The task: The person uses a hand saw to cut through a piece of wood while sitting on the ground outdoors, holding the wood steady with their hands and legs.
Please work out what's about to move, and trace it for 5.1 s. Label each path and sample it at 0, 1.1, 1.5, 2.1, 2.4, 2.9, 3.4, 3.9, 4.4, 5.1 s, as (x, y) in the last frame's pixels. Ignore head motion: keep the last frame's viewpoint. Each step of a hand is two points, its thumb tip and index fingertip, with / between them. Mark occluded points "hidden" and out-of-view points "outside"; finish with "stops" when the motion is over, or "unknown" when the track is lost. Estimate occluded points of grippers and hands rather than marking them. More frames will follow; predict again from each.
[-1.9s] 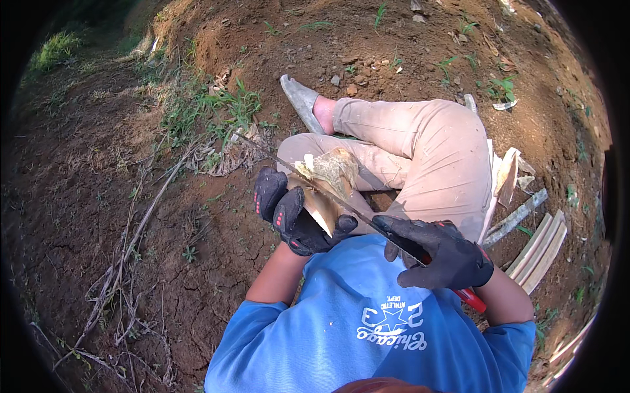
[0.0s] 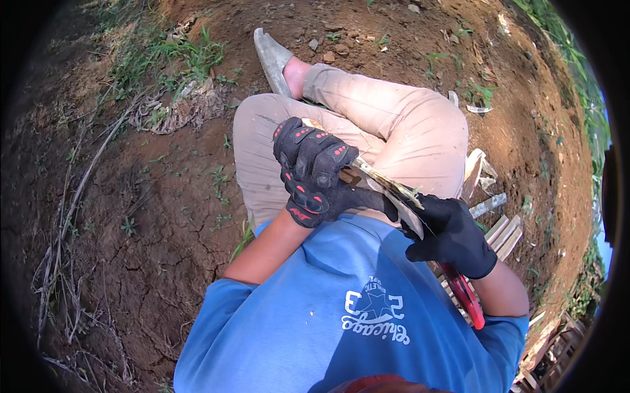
flat piece of wood: (352, 165) (349, 192) (262, 138) (303, 91) (318, 81) (328, 88) (321, 89) (326, 97) (332, 103) (346, 111)
red-handled hand saw: (413, 218) (360, 194) (470, 189) (474, 220) stops
strip of bark: (396, 192) (385, 209) (277, 123) (315, 82) (344, 74) (348, 84) (343, 81) (357, 79) (367, 94) (380, 119)
left hand: (364, 175)/(362, 149) (365, 262)/(383, 249) (280, 168)/(231, 113) (269, 63)/(266, 17) (327, 55)/(324, 7) (340, 64)/(347, 20) (337, 60)/(342, 18) (349, 62)/(356, 17) (357, 75)/(370, 28) (381, 97)/(396, 47)
right hand: (412, 259)/(399, 217) (387, 280)/(373, 219) (436, 267)/(453, 205) (448, 195)/(462, 176) (330, 109)/(359, 48) (324, 108)/(355, 57) (314, 105)/(332, 58) (328, 104)/(345, 70) (343, 103)/(352, 86) (365, 117)/(372, 106)

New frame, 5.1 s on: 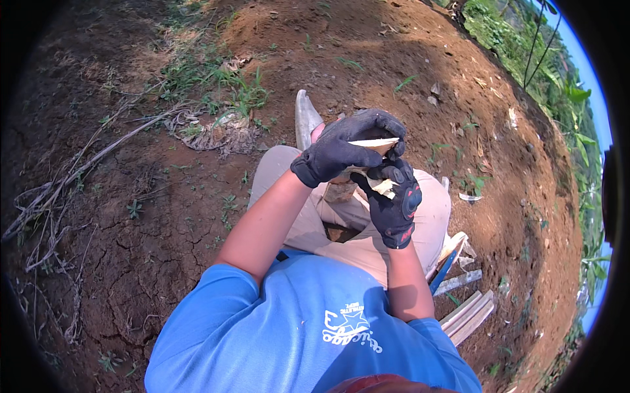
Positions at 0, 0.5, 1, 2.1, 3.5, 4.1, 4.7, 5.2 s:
flat piece of wood: (354, 170) (351, 168) (347, 149) (339, 141) (347, 168) (356, 236) (332, 211) (342, 202)
strip of bark: (377, 183) (381, 184) (390, 143) (362, 154) (376, 187) (367, 261) (340, 247) (338, 240)
left hand: (380, 162)/(399, 131) (385, 154)/(400, 123) (364, 117)/(369, 90) (354, 118)/(362, 93) (376, 157)/(394, 128) (367, 263)/(383, 224) (338, 217)/(332, 190) (340, 206)/(338, 180)
right hand: (367, 180)/(374, 171) (376, 182)/(381, 177) (379, 120)/(368, 125) (334, 161)/(347, 147) (364, 184)/(364, 166) (378, 221)/(367, 200) (354, 217)/(347, 196) (366, 206)/(350, 196)

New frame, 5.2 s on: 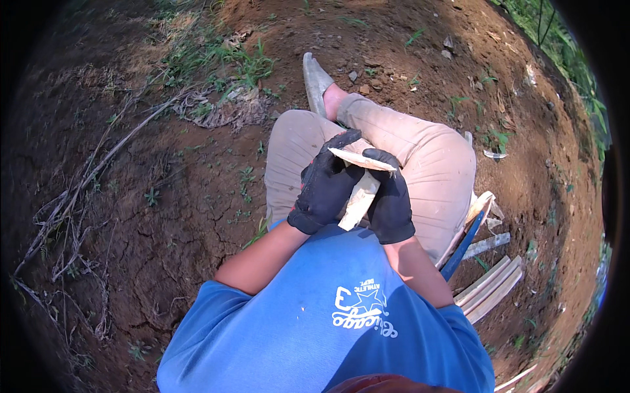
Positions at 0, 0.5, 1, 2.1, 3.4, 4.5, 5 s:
flat piece of wood: (360, 160) (365, 159) (366, 161) (346, 96) (342, 119) (324, 142) (342, 125)
strip of bark: (359, 201) (366, 197) (363, 200) (360, 116) (349, 134) (335, 160) (334, 135)
left hand: (358, 165)/(354, 137) (352, 166)/(352, 142) (351, 156)/(356, 143) (336, 103)/(338, 98) (339, 104)/(357, 87) (318, 146)/(333, 128) (331, 114)/(346, 94)
right hand: (386, 163)/(368, 154) (398, 161)/(368, 152) (389, 163)/(367, 154) (351, 125)/(375, 102) (338, 144)/(364, 116) (346, 159)/(364, 133) (350, 146)/(363, 120)

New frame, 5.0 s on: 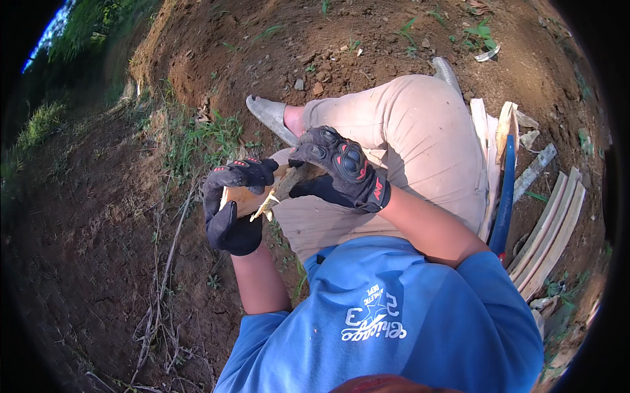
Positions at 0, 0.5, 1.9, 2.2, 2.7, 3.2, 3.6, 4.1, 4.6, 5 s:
flat piece of wood: (264, 192) (263, 189) (262, 175) (259, 176) (260, 174) (256, 168) (261, 170) (262, 171) (262, 165) (264, 165)
strip of bark: (278, 192) (272, 181) (280, 167) (280, 171) (286, 175) (264, 156) (270, 162) (276, 166) (272, 152) (275, 153)
left hand: (227, 215)/(236, 176) (213, 212)/(217, 171) (217, 176)/(236, 141) (225, 178)/(241, 142) (227, 175)/(240, 140) (196, 169)/(214, 133) (212, 174)/(229, 135) (224, 173)/(240, 136) (209, 162)/(225, 125) (211, 161)/(226, 124)
right hand: (302, 186)/(293, 158) (299, 177)/(291, 141) (293, 168)/(286, 140) (290, 176)/(288, 143) (301, 162)/(291, 146) (289, 182)/(285, 133) (289, 164)/(286, 139) (293, 176)/(292, 141) (295, 177)/(291, 134) (297, 174)/(298, 135)

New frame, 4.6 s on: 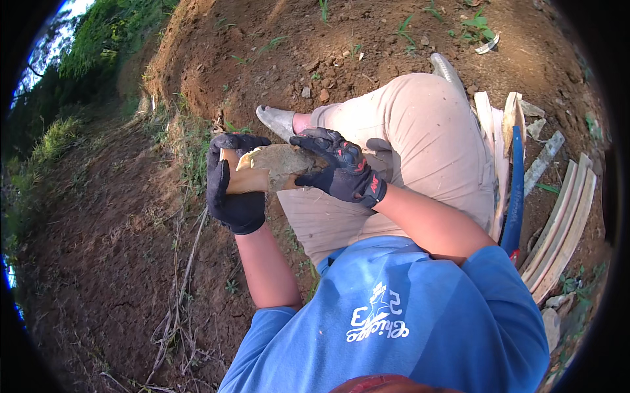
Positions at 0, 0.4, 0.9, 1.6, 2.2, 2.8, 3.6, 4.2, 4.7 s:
flat piece of wood: (268, 173) (269, 173) (269, 177) (267, 175) (263, 184) (259, 172) (274, 149) (277, 151) (276, 158)
strip of bark: (278, 160) (280, 161) (279, 169) (275, 164) (272, 175) (263, 159) (300, 139) (304, 140) (318, 147)
left hand: (216, 172)/(229, 138) (218, 170)/(231, 137) (221, 178)/(236, 145) (206, 179)/(221, 148) (211, 189)/(226, 163) (205, 173)/(218, 141) (234, 128)/(247, 105) (237, 130)/(250, 109) (242, 130)/(255, 112)
right hand: (301, 182)/(295, 142) (303, 180)/(300, 143) (300, 184)/(300, 148) (299, 177)/(299, 134) (293, 186)/(286, 151) (290, 190)/(288, 134) (289, 171)/(298, 132) (297, 166)/(292, 128) (298, 173)/(298, 147)

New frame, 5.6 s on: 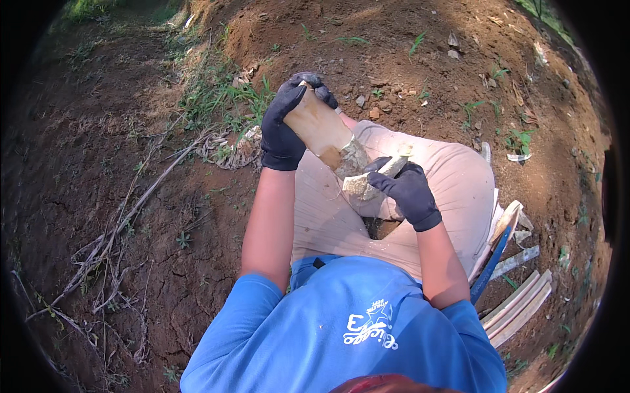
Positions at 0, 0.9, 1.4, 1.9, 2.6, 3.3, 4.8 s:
flat piece of wood: (330, 140) (346, 153) (345, 154) (333, 133) (332, 119) (324, 119) (320, 116)
red-handled hand saw: (485, 277) (485, 277) (475, 295) (480, 310) (436, 223) (440, 246) (414, 251)
strip of bark: (379, 175) (555, 219) stops
left hand: (295, 89)/(316, 79) (284, 98)/(313, 80) (297, 91)/(309, 82) (302, 90)/(301, 84) (277, 63)/(275, 70) (269, 64)/(273, 77) (266, 65)/(269, 72)
right hand: (376, 182)/(372, 168) (464, 297)/(478, 299) (438, 326)/(457, 316) (460, 336)/(474, 327) (429, 269)/(447, 238) (420, 295)/(431, 269) (406, 310)/(406, 300)

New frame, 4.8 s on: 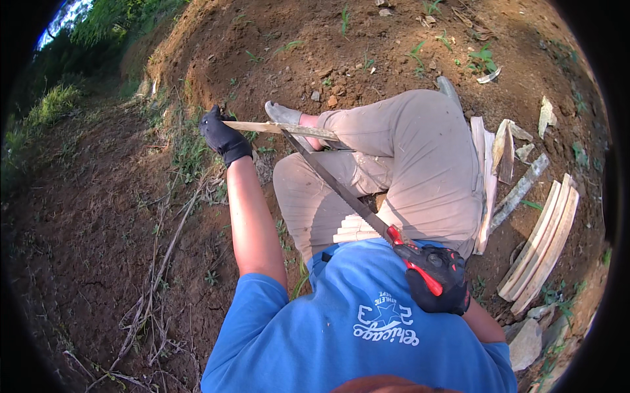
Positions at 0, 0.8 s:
right hand: (412, 274)/(406, 263) (416, 272)/(410, 251)

